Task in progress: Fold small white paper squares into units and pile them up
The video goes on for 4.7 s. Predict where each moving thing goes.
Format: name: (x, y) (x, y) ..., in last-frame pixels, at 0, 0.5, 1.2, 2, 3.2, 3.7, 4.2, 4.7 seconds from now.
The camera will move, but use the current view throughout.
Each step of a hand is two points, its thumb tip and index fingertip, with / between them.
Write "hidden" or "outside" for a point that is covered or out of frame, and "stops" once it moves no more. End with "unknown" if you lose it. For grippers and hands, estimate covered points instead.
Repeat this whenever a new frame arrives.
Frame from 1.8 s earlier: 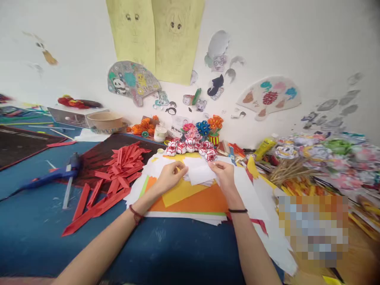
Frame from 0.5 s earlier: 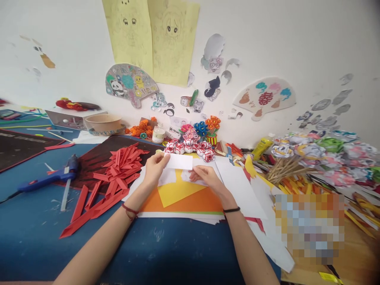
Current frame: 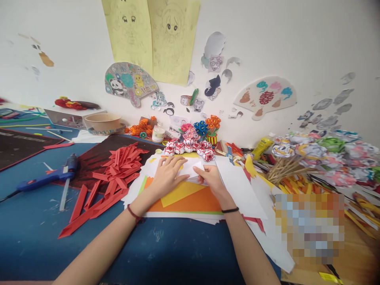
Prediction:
white paper piece: (191, 167) (191, 173) (186, 175) (188, 173) (187, 178) (191, 186) (199, 173) (191, 183)
left hand: (188, 174)/(188, 161) (187, 175)/(189, 168) (181, 166)/(179, 157) (185, 168)/(186, 168) (185, 170)/(185, 173) (186, 177)/(185, 182) (188, 172)/(187, 175) (184, 166)/(182, 171)
right hand: (196, 167)/(198, 176) (195, 167)/(198, 176) (193, 172)/(189, 172) (195, 166)/(194, 165) (193, 168)/(193, 173) (192, 167)/(193, 174) (208, 160)/(204, 163) (192, 174)/(189, 176)

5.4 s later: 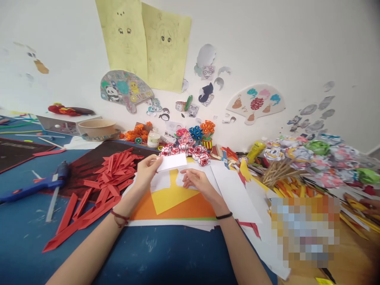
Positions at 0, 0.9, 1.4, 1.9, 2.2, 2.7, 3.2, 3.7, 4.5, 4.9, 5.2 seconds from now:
white paper piece: (173, 162) (186, 175) (183, 177) (181, 179) (177, 187) (174, 197) (178, 184) (183, 176) (197, 177) (180, 183) (182, 186)
left hand: (162, 159)/(162, 162) (181, 177)/(183, 167) (177, 172)/(181, 169) (176, 172)/(179, 170) (176, 171)/(178, 169) (179, 179)/(180, 181) (177, 172)/(176, 164) (180, 175)/(183, 175) (175, 179)/(176, 184) (176, 171)/(173, 178) (177, 174)/(174, 180)
right hand: (188, 172)/(183, 174) (188, 176)/(188, 180) (188, 179)/(190, 184) (189, 173)/(185, 169) (186, 178)/(182, 176) (183, 181)/(181, 184) (187, 174)/(186, 174) (190, 171)/(191, 168) (203, 167)/(205, 170) (189, 178)/(191, 182) (186, 181)/(184, 184)

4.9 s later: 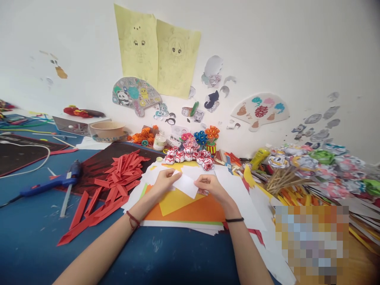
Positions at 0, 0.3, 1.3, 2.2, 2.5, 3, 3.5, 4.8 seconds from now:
white paper piece: (186, 185) (188, 189) (186, 183) (193, 186) (191, 188) (185, 187) (182, 200) (186, 197)
left hand: (184, 174)/(180, 180) (184, 176)/(181, 182) (180, 169)/(180, 174) (190, 187)/(193, 175) (191, 187)/(194, 177) (187, 179)/(189, 179) (186, 181)/(184, 182) (184, 181)/(181, 183)
right hand: (195, 181)/(198, 185) (193, 183)/(191, 187) (193, 178)/(191, 181) (198, 174)/(204, 184) (196, 174)/(205, 186) (195, 176)/(193, 177) (190, 184)/(188, 187) (192, 182)/(192, 186)

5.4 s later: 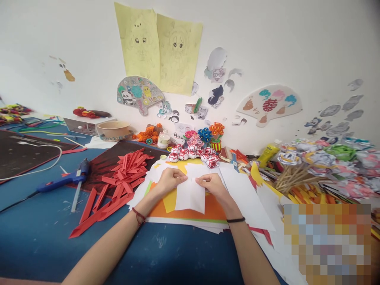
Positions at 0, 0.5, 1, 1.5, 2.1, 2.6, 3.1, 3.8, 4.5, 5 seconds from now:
white paper piece: (191, 194) (188, 184) (190, 181) (190, 180) (192, 177) (193, 173) (195, 172) (185, 169) (191, 176) (170, 175)
small torn white paper square: hidden hidden hidden hidden hidden hidden hidden (207, 172) (192, 177) (171, 176)
left hand: (188, 177)/(185, 179) (186, 171)/(186, 168) (187, 173)/(182, 178) (189, 174)/(188, 177) (190, 175)/(177, 180) (189, 175)/(187, 173) (189, 176)/(177, 178) (186, 174)/(177, 176) (188, 176)/(180, 182) (166, 163)/(161, 153)
right hand: (197, 179)/(197, 183) (200, 178)/(198, 168) (198, 179)/(197, 177) (195, 182)/(193, 175) (197, 180)/(195, 177) (198, 180)/(195, 176) (199, 178)/(197, 175) (201, 177)/(202, 175) (196, 175)/(194, 187) (196, 185)/(197, 173)

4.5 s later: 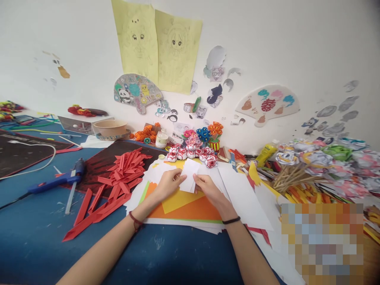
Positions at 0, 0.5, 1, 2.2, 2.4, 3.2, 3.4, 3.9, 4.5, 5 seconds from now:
white paper piece: (189, 176) (169, 175) hidden hidden hidden hidden hidden hidden hidden hidden
white paper piece: hidden (195, 175) (193, 171) (192, 174) (186, 179) (183, 180) (185, 186) (184, 190) (189, 185) (189, 183)
small torn white paper square: (191, 177) (169, 176) hidden hidden hidden hidden hidden hidden hidden hidden
left hand: (187, 176)/(179, 182) (164, 163)/(159, 153) (183, 174)/(179, 158) (188, 174)/(192, 165) (187, 172)/(187, 172) (188, 172)/(186, 175) (186, 170)/(186, 173) (183, 168)/(181, 176) (186, 172)/(181, 182) (187, 174)/(182, 184)
right hand: (195, 175)/(192, 187) (194, 185)/(195, 173) (203, 169)/(205, 180) (195, 172)/(194, 182) (192, 176)/(191, 186) (194, 175)/(193, 181) (194, 176)/(193, 184) (193, 179)/(194, 187) (198, 175)/(199, 184) (198, 173)/(198, 183)

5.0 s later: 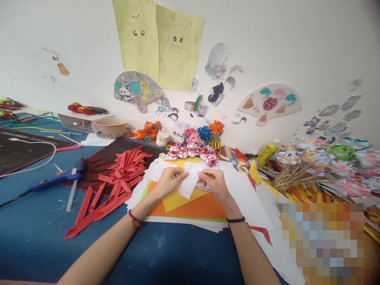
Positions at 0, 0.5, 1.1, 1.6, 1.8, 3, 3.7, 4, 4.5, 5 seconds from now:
white paper piece: (190, 181) (194, 174) (193, 176) (189, 185) (190, 194) (193, 186) (188, 171) (195, 176) (194, 187) (196, 177)
left hand: (188, 172)/(183, 183) (189, 174)/(184, 183) (186, 171)/(188, 175) (189, 176)/(187, 183) (191, 180)/(189, 188) (186, 176)/(181, 182) (180, 166)/(179, 167) (187, 173)/(185, 175) (190, 181)/(190, 187) (188, 174)/(189, 176)
right hand: (199, 172)/(199, 181) (205, 169)/(204, 177) (202, 171)/(202, 179) (198, 174)/(196, 177) (194, 178)/(193, 178) (197, 183)/(195, 185) (202, 172)/(199, 172) (207, 167)/(201, 177) (199, 174)/(201, 183) (203, 169)/(207, 178)

